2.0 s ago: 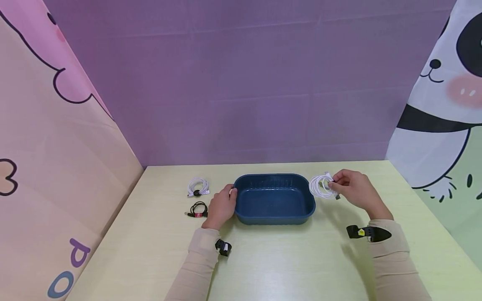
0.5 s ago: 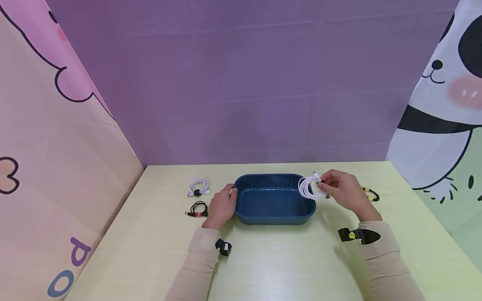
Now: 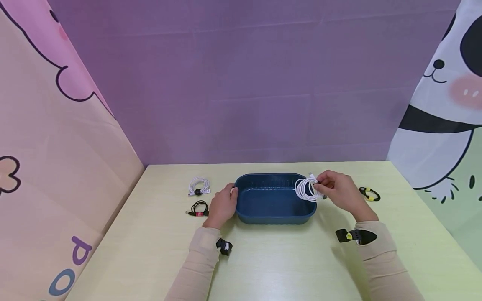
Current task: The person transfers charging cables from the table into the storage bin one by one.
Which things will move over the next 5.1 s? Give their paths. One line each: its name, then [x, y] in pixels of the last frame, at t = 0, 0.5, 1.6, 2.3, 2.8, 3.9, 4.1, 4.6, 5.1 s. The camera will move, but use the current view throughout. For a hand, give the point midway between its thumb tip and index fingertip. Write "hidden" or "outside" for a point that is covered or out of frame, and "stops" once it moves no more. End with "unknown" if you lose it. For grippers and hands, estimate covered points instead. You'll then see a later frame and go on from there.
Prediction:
large white coiled cable with black tie: [308, 190] [304, 192] [297, 200] [295, 205] [293, 206] [292, 208] stops
right hand: [307, 185] [302, 187] [293, 193] [290, 197] [288, 199] [287, 202] stops

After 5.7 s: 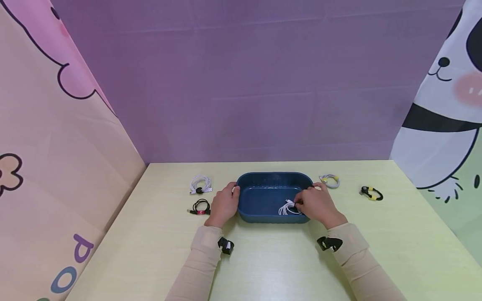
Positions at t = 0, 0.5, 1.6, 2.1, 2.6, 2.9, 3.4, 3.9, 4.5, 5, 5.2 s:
right hand: [288, 203] [288, 202] [312, 173] [320, 180] [321, 187] [322, 187] [321, 187] [321, 184] [325, 181] [324, 181] [321, 180]

